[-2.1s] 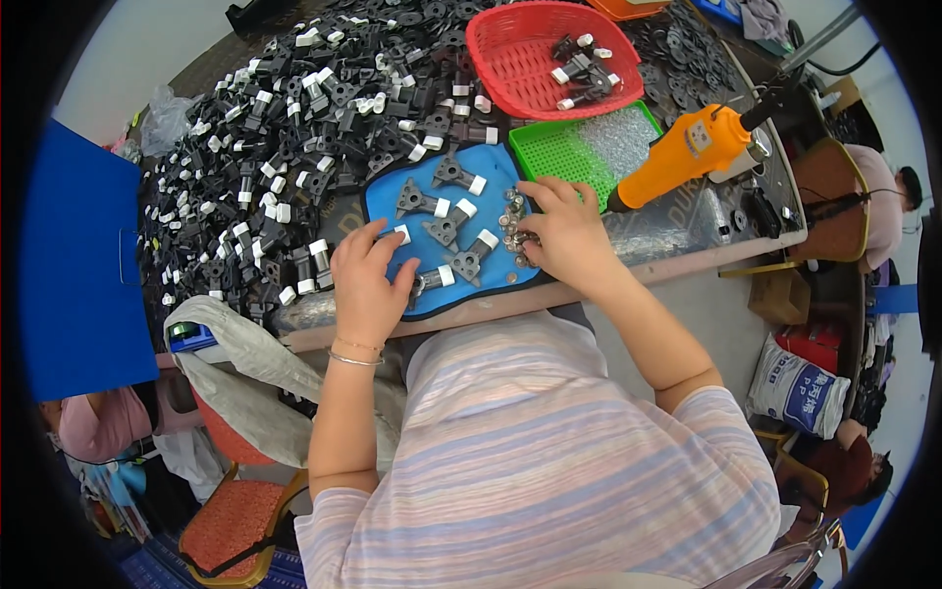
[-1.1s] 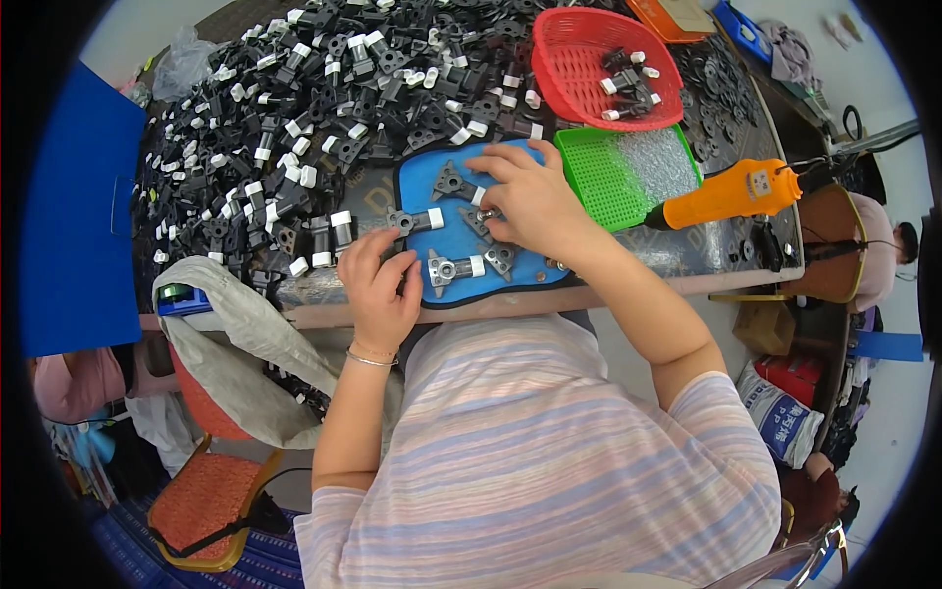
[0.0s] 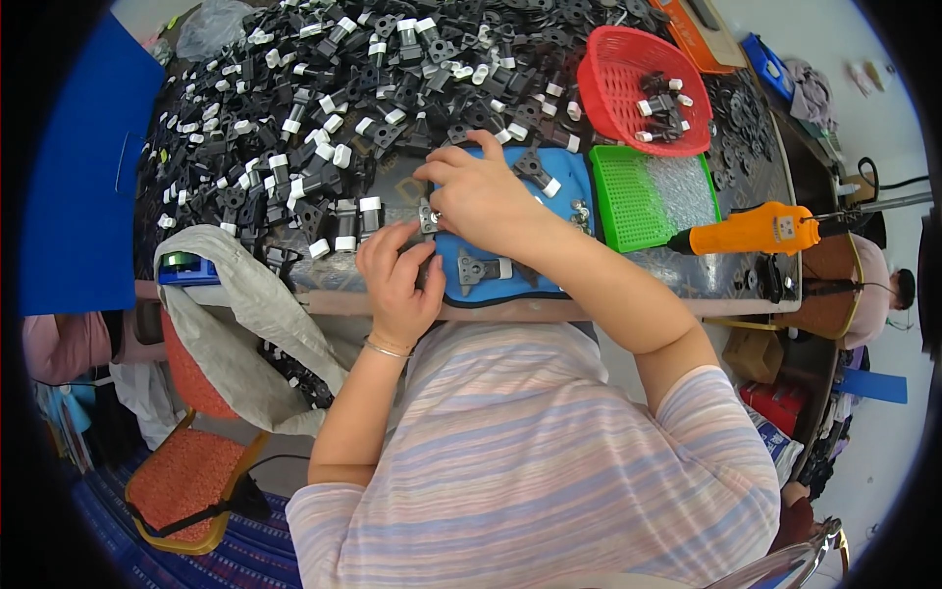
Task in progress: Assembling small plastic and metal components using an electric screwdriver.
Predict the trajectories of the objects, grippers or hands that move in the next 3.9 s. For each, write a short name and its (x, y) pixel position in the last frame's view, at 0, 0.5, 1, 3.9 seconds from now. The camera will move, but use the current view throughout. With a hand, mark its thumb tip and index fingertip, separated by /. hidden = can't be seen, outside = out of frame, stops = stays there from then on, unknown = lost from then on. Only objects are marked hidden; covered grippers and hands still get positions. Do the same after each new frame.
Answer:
right hand: (447, 221)/(446, 207) (485, 277)/(481, 261) (545, 269)/(542, 253) (523, 169)/(532, 141)

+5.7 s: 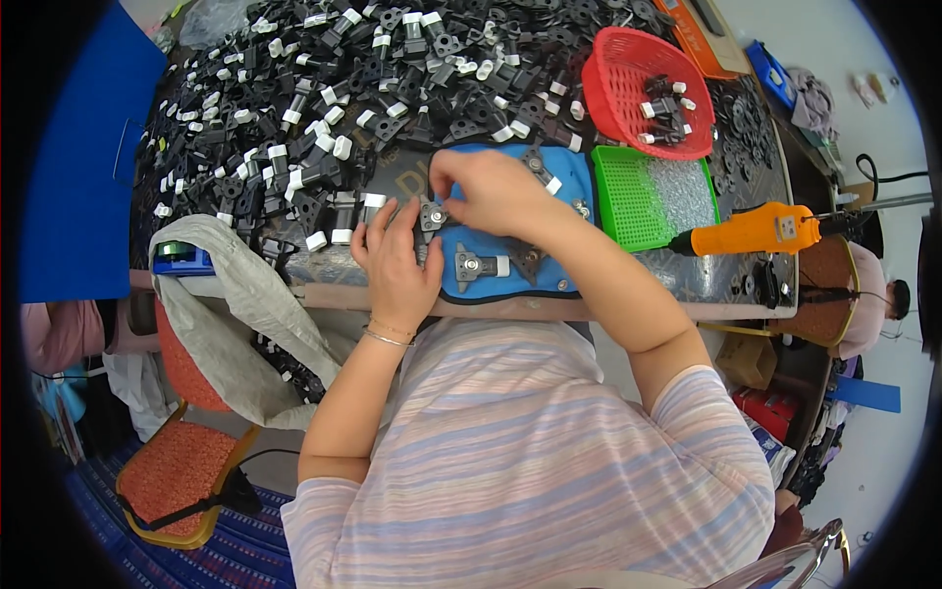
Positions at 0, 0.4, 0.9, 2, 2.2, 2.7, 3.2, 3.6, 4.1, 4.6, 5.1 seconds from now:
black triangular bracket with white tip: (372, 211) (372, 211) (372, 211) (372, 211) (375, 215) (370, 215) (404, 237) (433, 261) (437, 248) (437, 254) (409, 259)
left hand: (435, 241)/(417, 202) (439, 244)/(433, 214) (439, 245)/(434, 220) (388, 244)/(363, 228) (387, 243)/(366, 226) (379, 250)/(379, 221) (366, 247)/(385, 232) (403, 249)/(418, 251) (403, 246)/(424, 242) (400, 247)/(431, 235) (406, 266)/(395, 245)
right hand: (452, 205)/(447, 189) (522, 182)/(502, 176) (502, 179)/(485, 156) (509, 189)/(505, 182) (502, 199)/(498, 194) (494, 242)/(479, 234) (483, 244)/(479, 240) (452, 256)/(447, 246) (473, 246)/(452, 221) (471, 259)/(453, 227) (476, 250)/(468, 227)

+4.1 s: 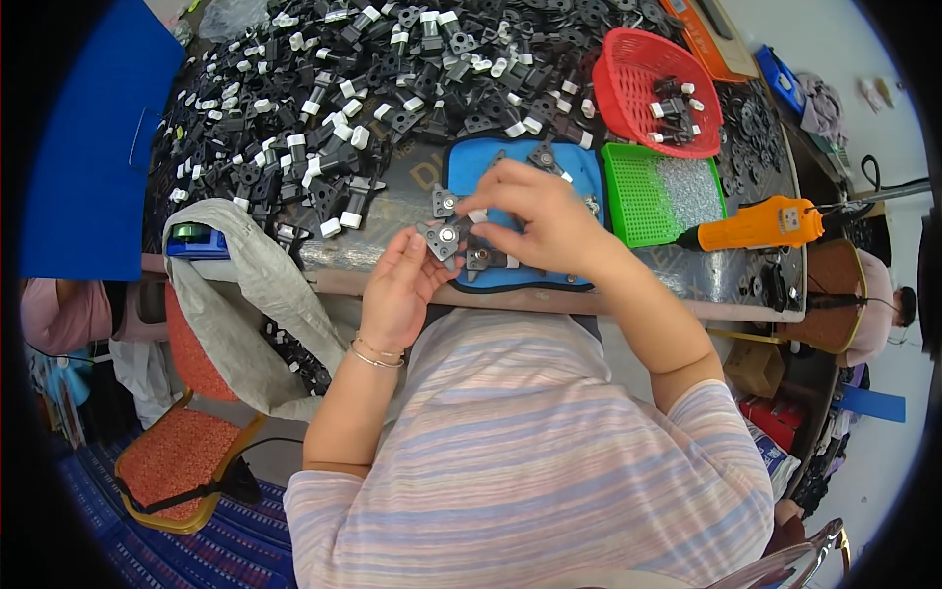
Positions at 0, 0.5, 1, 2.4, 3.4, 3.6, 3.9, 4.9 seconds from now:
black triangular bracket with white tip: (449, 236) (449, 241) (421, 247) (431, 239) stops
black triangular bracket with white tip: (358, 200) (358, 200) (358, 200) (354, 193) (498, 220) (501, 218) (509, 216) (494, 220)
left hand: (416, 234)/(436, 231) (413, 235)/(443, 224) (418, 255)/(407, 235) (359, 214)/(345, 209) (485, 240)/(480, 236) (488, 239)/(483, 234) (495, 239)/(490, 231) (481, 237)/(481, 238)
right hand: (484, 235)/(464, 209) (482, 248)/(464, 217) (486, 241)/(479, 218) (493, 209)/(493, 199) (510, 230)/(502, 215) (514, 231)/(508, 215) (516, 229)/(517, 215) (580, 219)/(578, 206)

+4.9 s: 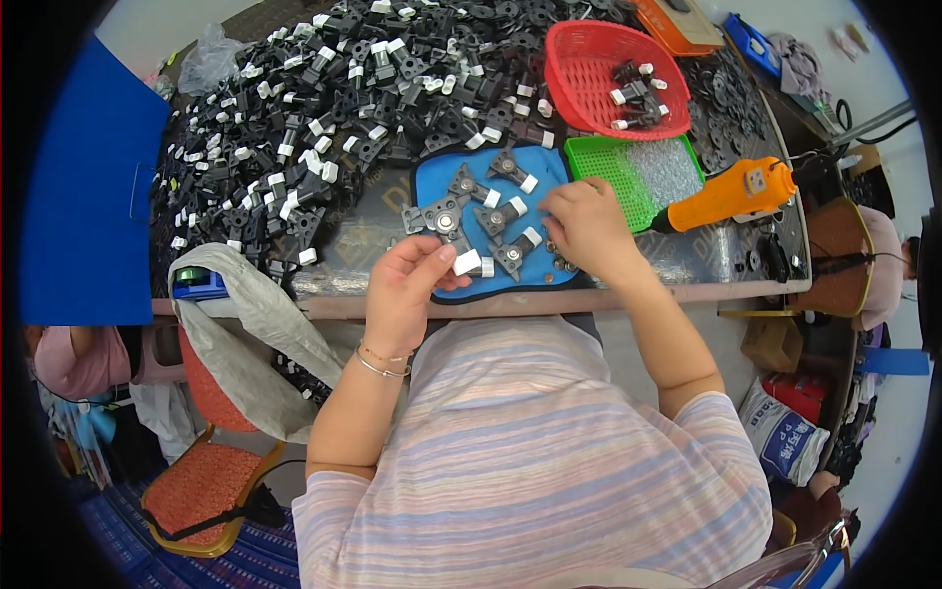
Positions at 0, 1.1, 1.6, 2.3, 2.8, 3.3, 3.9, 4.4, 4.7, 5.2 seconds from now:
black triangular bracket with white tip: (450, 233) (545, 207) (553, 196) (542, 204) (555, 198) stops
left hand: (446, 251)/(448, 251) (541, 219)/(535, 226) (536, 208)/(524, 204) (507, 217)/(499, 206) (533, 215)/(524, 203) (521, 173)/(512, 158) (444, 202)/(432, 190) (373, 251)/(365, 243) (343, 271)/(337, 265) (376, 263)/(372, 255)
right hand: (552, 219)/(548, 206) (567, 230)/(567, 185) (550, 232)/(552, 162) (542, 234)/(551, 180) (566, 286)/(571, 263) (770, 426)/(756, 389) (816, 464)/(798, 443) (799, 524)/(789, 513) (773, 555)/(770, 546) (728, 509)/(704, 517)

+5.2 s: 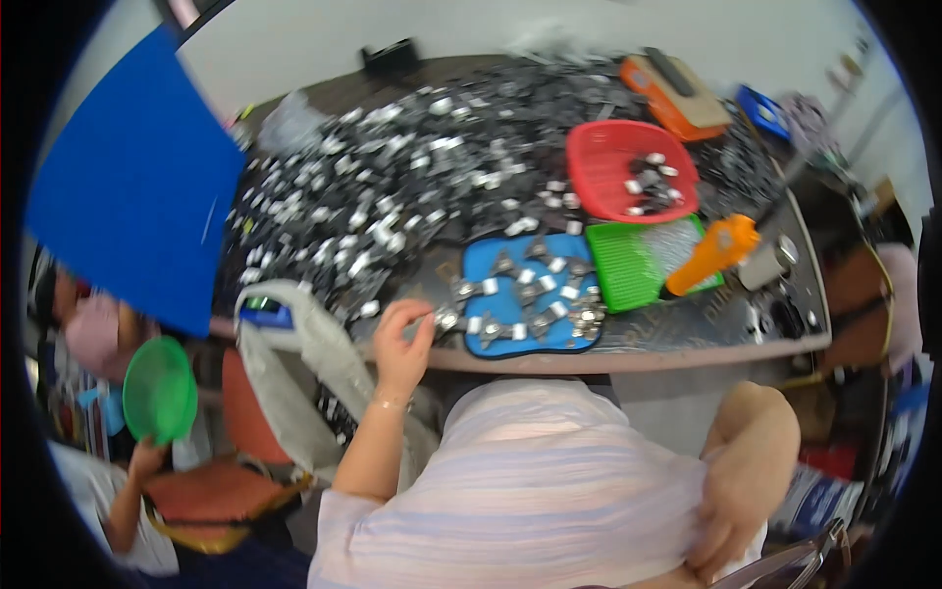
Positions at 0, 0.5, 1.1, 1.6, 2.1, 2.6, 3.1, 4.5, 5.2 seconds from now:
handful of black plastic discs: hidden hidden hidden hidden hidden (706, 155) (721, 160) (455, 224) (410, 308)
left hand: (420, 324)/(417, 318) (421, 308)/(419, 305) (424, 331)/(402, 314) (435, 326)/(406, 308) (433, 329)/(408, 313) (434, 330)/(412, 315) (437, 330)/(419, 314) (511, 340)/(496, 285) (395, 335)/(375, 318)
right hand: (731, 531)/(706, 541) (742, 516)/(712, 487) (707, 192)/(734, 183) (699, 177)/(729, 152) (700, 168)/(718, 151) (701, 161)/(714, 154) (710, 160)/(722, 160) (446, 272)/(435, 220) (424, 273)/(389, 254)

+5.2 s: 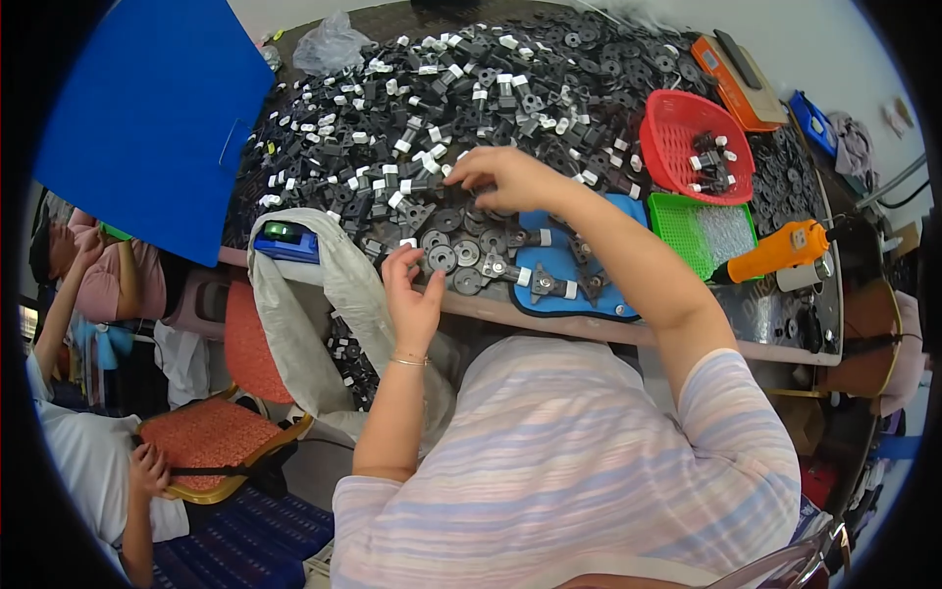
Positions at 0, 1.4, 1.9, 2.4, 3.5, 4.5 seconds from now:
orange electric screwdriver: (777, 252) (777, 252) (777, 252) (777, 252) (777, 252) (765, 218)
black plastic disc: hidden (602, 309) (593, 324) (591, 286) stops
left hand: (436, 273)/(418, 252) (610, 327)/(606, 288) (588, 337)/(584, 332) (565, 318)/(559, 303) (568, 308)/(561, 282) (590, 302)/(577, 271)
right hand: (483, 210)/(448, 182) (619, 329)/(619, 306) (607, 337)/(604, 316) (602, 302)/(584, 264) (630, 299)/(642, 267) (731, 202)/(746, 193)

